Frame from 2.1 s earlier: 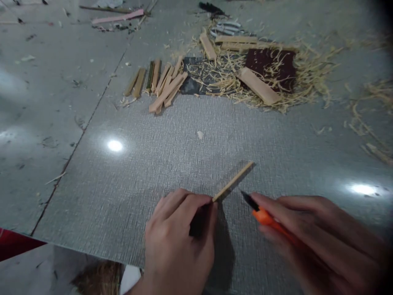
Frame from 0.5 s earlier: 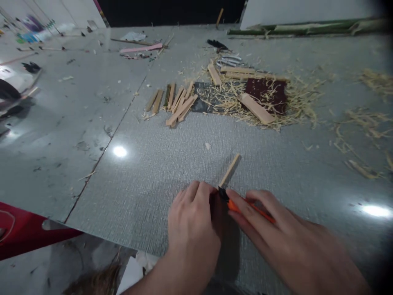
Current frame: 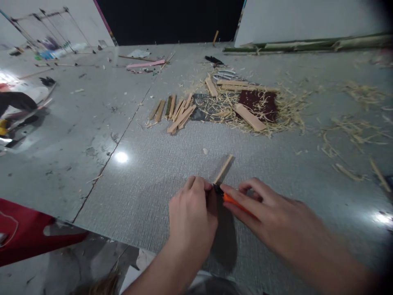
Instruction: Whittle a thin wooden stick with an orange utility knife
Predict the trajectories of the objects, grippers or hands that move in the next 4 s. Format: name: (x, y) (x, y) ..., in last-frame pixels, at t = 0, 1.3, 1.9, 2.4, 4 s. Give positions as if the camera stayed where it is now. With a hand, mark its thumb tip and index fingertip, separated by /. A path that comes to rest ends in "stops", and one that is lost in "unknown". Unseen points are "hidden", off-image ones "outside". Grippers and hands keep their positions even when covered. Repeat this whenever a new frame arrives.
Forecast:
thin bamboo stick: (223, 169) (256, 162) (254, 165) (255, 164) (251, 153)
orange and black utility knife: (236, 202) hidden (303, 179) (304, 180) (290, 170)
left hand: (206, 191)/(211, 194) (235, 169)/(234, 169) (236, 167)/(234, 174) (234, 163)/(234, 174) (224, 168)/(225, 170)

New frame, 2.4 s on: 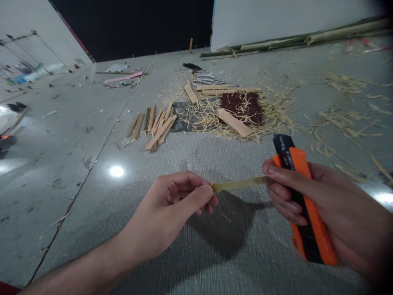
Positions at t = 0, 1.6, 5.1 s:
thin bamboo stick: (240, 184) (233, 172) (212, 210)
orange and black utility knife: (302, 202) (282, 192) (266, 246)
left hand: (215, 186)/(217, 201) (205, 192)/(204, 197) (190, 235)/(201, 236)
right hand: (260, 168)/(269, 183) (248, 198)/(249, 203) (247, 248)/(234, 222)

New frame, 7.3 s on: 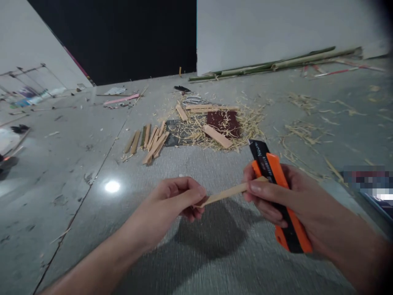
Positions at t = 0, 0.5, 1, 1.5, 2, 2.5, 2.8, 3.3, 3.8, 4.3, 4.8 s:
thin bamboo stick: (230, 193) (222, 197) (217, 188) (211, 182) (213, 183) (213, 183) (217, 183) (206, 177) (211, 183) (211, 182) (221, 201)
orange and black utility knife: (279, 198) (264, 201) (264, 196) (259, 195) (231, 217) (264, 190) (238, 216) (229, 199) (280, 166) (241, 203) (267, 198)
left hand: (205, 190)/(205, 207) (207, 191)/(194, 222) (202, 188)/(188, 216) (200, 184)/(186, 208) (200, 184)/(189, 216) (193, 184)/(186, 221) (194, 191)/(190, 225) (194, 181)/(188, 211) (195, 185)/(188, 218) (196, 183)/(187, 220) (207, 193)/(198, 233)
right hand: (240, 180)/(244, 185) (230, 179)/(234, 188) (245, 160)/(243, 178) (250, 169)/(236, 187) (207, 220)/(225, 228) (242, 174)/(257, 201) (214, 212)/(231, 224) (207, 193)/(225, 201) (258, 153)/(278, 174) (216, 198)/(237, 210) (235, 171)/(244, 193)

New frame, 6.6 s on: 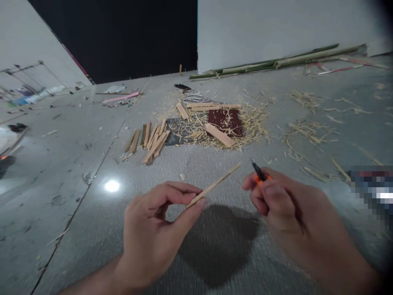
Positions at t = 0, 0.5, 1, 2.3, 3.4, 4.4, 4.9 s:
thin bamboo stick: (214, 185) (217, 190) (217, 187) (213, 188) (216, 183) (222, 202) (215, 191)
orange and black utility knife: (266, 187) hidden hidden (249, 207) (286, 165) (305, 157) (282, 203)
left hand: (200, 201)/(194, 206) (202, 209)/(201, 215) (192, 213)/(194, 226) (198, 207)/(197, 216) (194, 210)/(196, 216) (196, 223)/(197, 236) (201, 196)/(193, 202)

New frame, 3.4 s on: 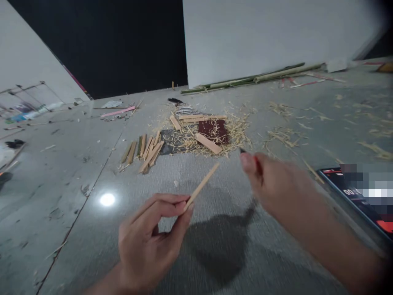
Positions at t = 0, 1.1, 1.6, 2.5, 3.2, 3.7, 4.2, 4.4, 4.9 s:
thin bamboo stick: (202, 186) (207, 201) (202, 193) (205, 186) (209, 182) (210, 183) (205, 182) (207, 182) (207, 186)
orange and black utility knife: (259, 167) (272, 160) (254, 199) (257, 195) (258, 193) (258, 193) (235, 196) (224, 212) (258, 169)
left hand: (185, 210)/(185, 215) (186, 221)/(186, 231) (190, 198)/(183, 204) (190, 193)/(183, 197) (191, 188)/(191, 191) (192, 190)/(193, 193) (188, 199)/(191, 198) (189, 201)/(193, 202) unknown
right hand: (244, 156)/(259, 178) (251, 150)/(271, 174) (223, 177)/(222, 183) (225, 177)/(226, 179) (226, 174)/(230, 177) (228, 178)/(232, 179) (223, 192)/(225, 206) (207, 210)/(217, 222) (239, 165)/(249, 182)

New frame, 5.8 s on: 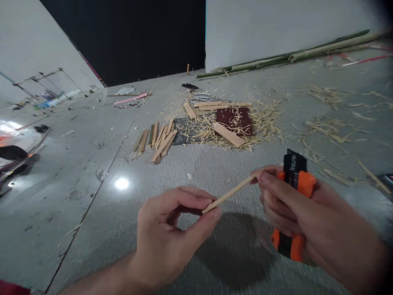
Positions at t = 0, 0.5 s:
orange and black utility knife: (293, 206) (303, 202)
left hand: (216, 209)/(212, 207) (214, 205)/(211, 191)
right hand: (256, 169)/(253, 184) (264, 173)/(273, 190)

